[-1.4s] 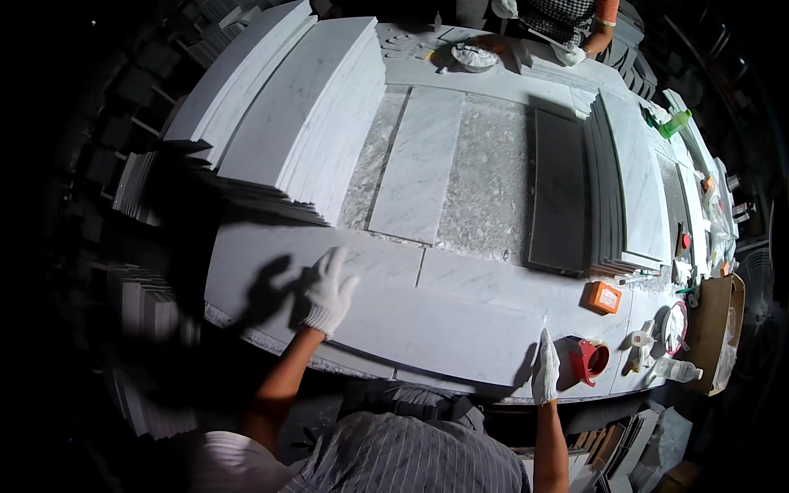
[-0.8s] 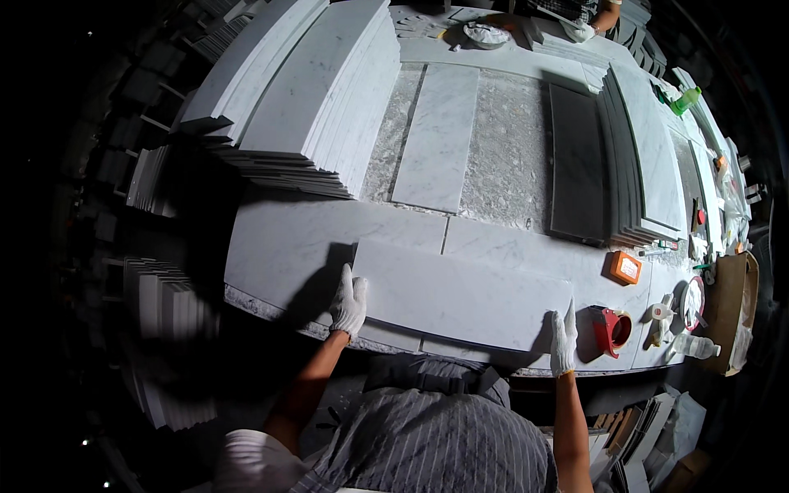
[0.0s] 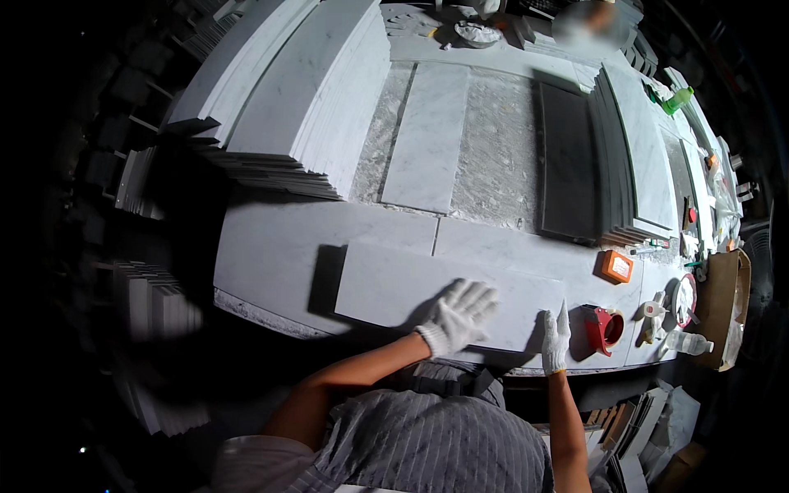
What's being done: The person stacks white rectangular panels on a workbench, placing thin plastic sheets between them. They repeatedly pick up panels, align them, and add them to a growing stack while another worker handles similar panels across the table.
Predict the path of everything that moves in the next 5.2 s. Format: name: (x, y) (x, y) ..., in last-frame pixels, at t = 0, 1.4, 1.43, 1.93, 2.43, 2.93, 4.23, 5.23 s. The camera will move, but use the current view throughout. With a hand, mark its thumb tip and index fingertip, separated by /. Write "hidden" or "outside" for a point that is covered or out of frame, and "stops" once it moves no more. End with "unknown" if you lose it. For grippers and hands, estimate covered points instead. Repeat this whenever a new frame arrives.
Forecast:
left hand: (466, 320)/(484, 290) (350, 254)/(340, 260) (350, 255)/(339, 258) (396, 276)/(396, 253) (413, 252)/(411, 238) (413, 249)/(408, 240) (418, 253)/(422, 235) (368, 433)/(362, 419)
right hand: (549, 314)/(563, 299) (541, 311)/(551, 297) (540, 312)/(550, 297) (548, 320)/(553, 313) (438, 400)/(446, 395) (421, 394)/(430, 387) (417, 381)/(424, 373) (387, 447)/(384, 444)

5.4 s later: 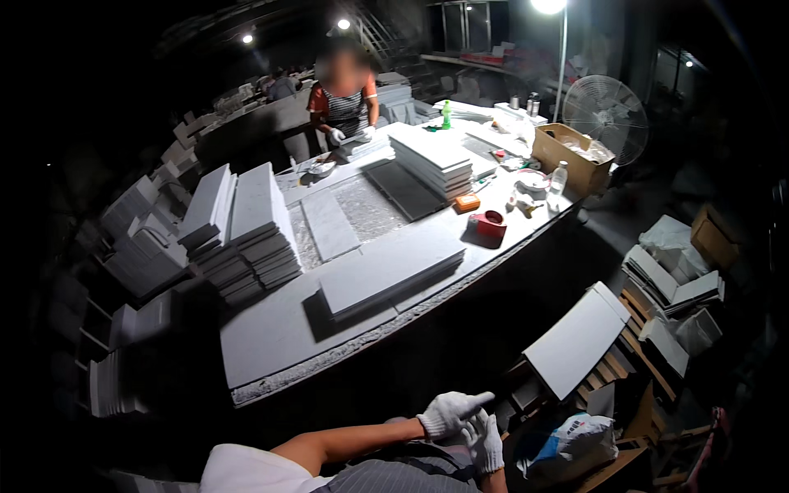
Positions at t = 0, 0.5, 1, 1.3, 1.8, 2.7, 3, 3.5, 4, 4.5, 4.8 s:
left hand: (483, 410)/(487, 398) (496, 456)/(512, 426) (490, 458)/(507, 434) (489, 460)/(507, 441) (487, 460)/(504, 449) (350, 426)/(348, 426) (343, 428)/(341, 429) (315, 424)/(311, 427) (315, 391)/(309, 395) (441, 385)/(438, 385) (461, 429)/(459, 427)
right hand: (493, 414)/(479, 411) (490, 400)/(469, 384) (486, 406)/(466, 388) (486, 408)/(466, 390) (483, 410)/(465, 392) (475, 485)/(475, 485) outside outside outside (526, 475)/(526, 473) (587, 444)/(591, 443)

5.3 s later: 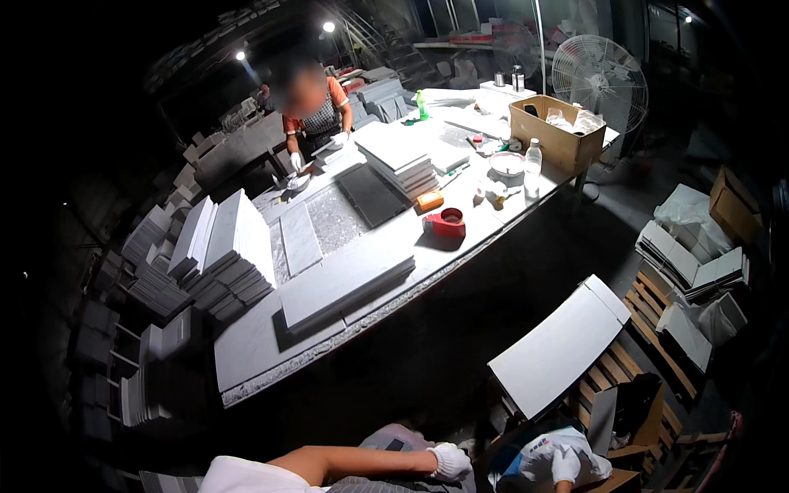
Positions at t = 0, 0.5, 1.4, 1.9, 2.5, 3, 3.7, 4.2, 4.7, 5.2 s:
white and blue printed sack: (549, 463) (580, 454) (576, 453) (564, 462) (588, 466) (588, 466) hidden hidden hidden hidden
clear plastic sheet: hidden hidden hidden hidden (599, 490) (533, 450) (364, 321) (317, 273) (337, 266) (329, 267)
left hand: (461, 474)/(459, 469) (536, 461)/(546, 457) (534, 436)/(542, 429) (473, 450)/(482, 442) (478, 466)/(496, 455) (519, 433)/(531, 452) (344, 323)/(352, 312) (302, 271)/(299, 263) (330, 258)/(315, 250) (370, 263)/(359, 262)
right hand: (556, 452)/(564, 449) (505, 454)/(514, 445) (539, 444)/(542, 448) (548, 464)/(548, 466) outside (542, 452)/(541, 443) (414, 314)/(395, 313) (388, 266)/(380, 266) (399, 252)/(396, 259) (387, 246)/(386, 253)

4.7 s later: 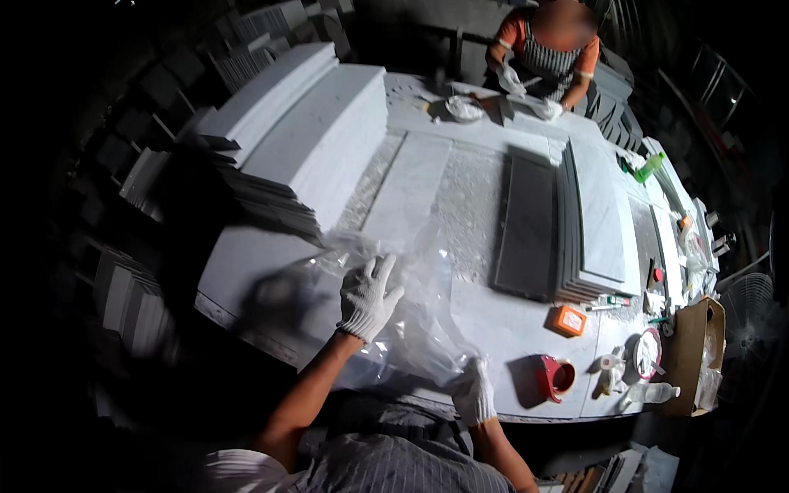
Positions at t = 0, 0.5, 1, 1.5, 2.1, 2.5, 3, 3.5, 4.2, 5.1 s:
clear plastic sheet: (401, 308) (392, 296) (391, 295) (389, 296) (380, 285) (388, 292) (386, 286) (434, 283) (404, 303) (419, 302)
clear plastic sheet: hidden hidden hidden hidden hidden hidden hidden (386, 302) (368, 318) (380, 304)
left hand: (402, 293)/(392, 262) (438, 345)/(430, 323) (433, 331)/(433, 330) (436, 337)/(439, 332) (438, 328)/(439, 323) (428, 317)/(427, 320) (431, 326)/(429, 319) (367, 266)/(365, 273) (376, 271)/(381, 269) (364, 276)/(370, 279)
right hand: (479, 357)/(468, 359) (474, 341)/(466, 342) (474, 327)/(457, 326) (454, 327)/(445, 328) (448, 323)/(444, 321) (462, 319)/(447, 324) (470, 316)/(456, 313) (513, 300)/(501, 295) (450, 359)/(452, 329) (477, 331)/(476, 334)

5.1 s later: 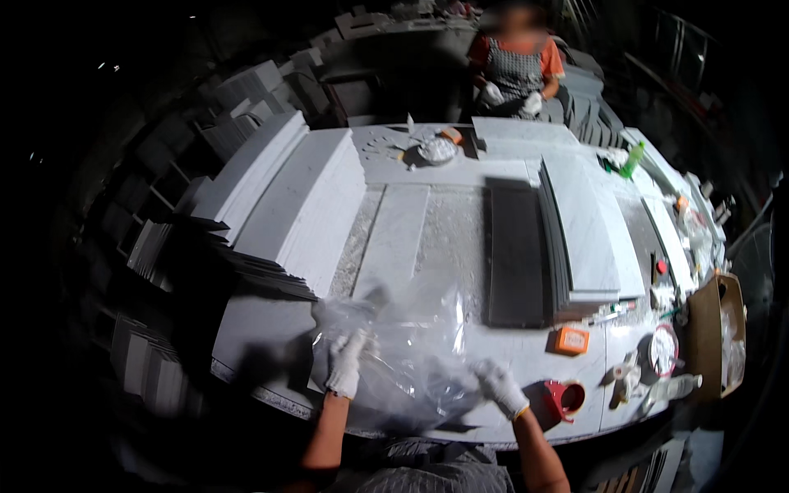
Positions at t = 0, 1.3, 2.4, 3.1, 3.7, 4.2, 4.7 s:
clear plastic sheet: (413, 351) (465, 323) (490, 323) (504, 274) (511, 275) stops
clear plastic sheet: (376, 357) (370, 331) (265, 359) (300, 380) (318, 370) stops
left hand: (357, 334)/(364, 336) (338, 317)/(336, 313) (217, 347)/(222, 343) (381, 388)/(385, 389) (395, 389)/(402, 393) (399, 390)/(406, 394) (395, 388)/(402, 389)
right hand: (475, 369)/(475, 372) (560, 330)/(563, 326) (570, 325)/(577, 312) (531, 281)/(553, 256) (523, 295)/(534, 283) (528, 314)/(543, 296) (518, 287)/(535, 263)

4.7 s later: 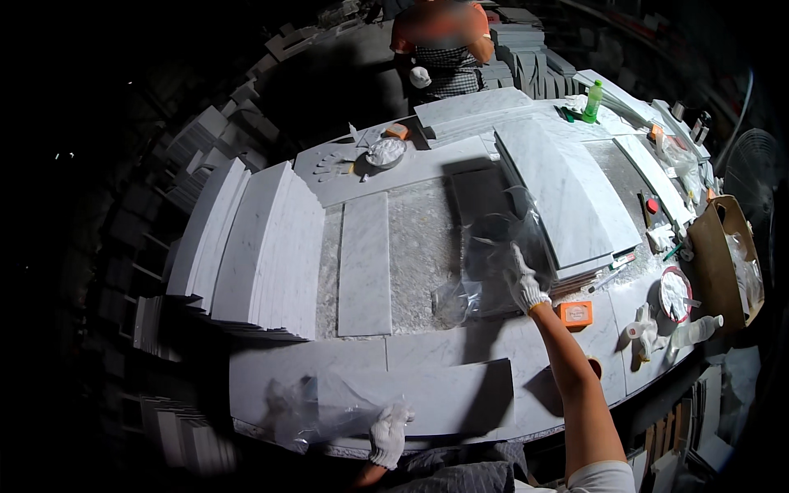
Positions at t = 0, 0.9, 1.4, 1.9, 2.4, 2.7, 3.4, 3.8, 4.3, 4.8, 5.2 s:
clear plastic sheet: (493, 261) (483, 274) stops
clear plastic sheet: (327, 410) (310, 410) (332, 342) (362, 387) (366, 408) (391, 409) (523, 273) (503, 251) (503, 248) (509, 251) (498, 255)
left hand: (401, 410)/(409, 409) (382, 396)/(387, 394) (439, 379)/(441, 365) (465, 433)/(473, 424) (469, 446)/(474, 438) (387, 407)/(388, 385) (448, 406)/(441, 385) (454, 421)/(453, 406) (442, 420)/(443, 404) stops
right hand: (505, 273)/(516, 244) (510, 307)/(520, 281) (477, 373)/(463, 352) (464, 382)/(441, 391) (438, 417)/(433, 418) (448, 416)/(445, 408) (551, 300)/(558, 281) (519, 269)/(533, 258) (509, 270)/(518, 270) (511, 272)/(529, 255) (510, 259)/(524, 247)

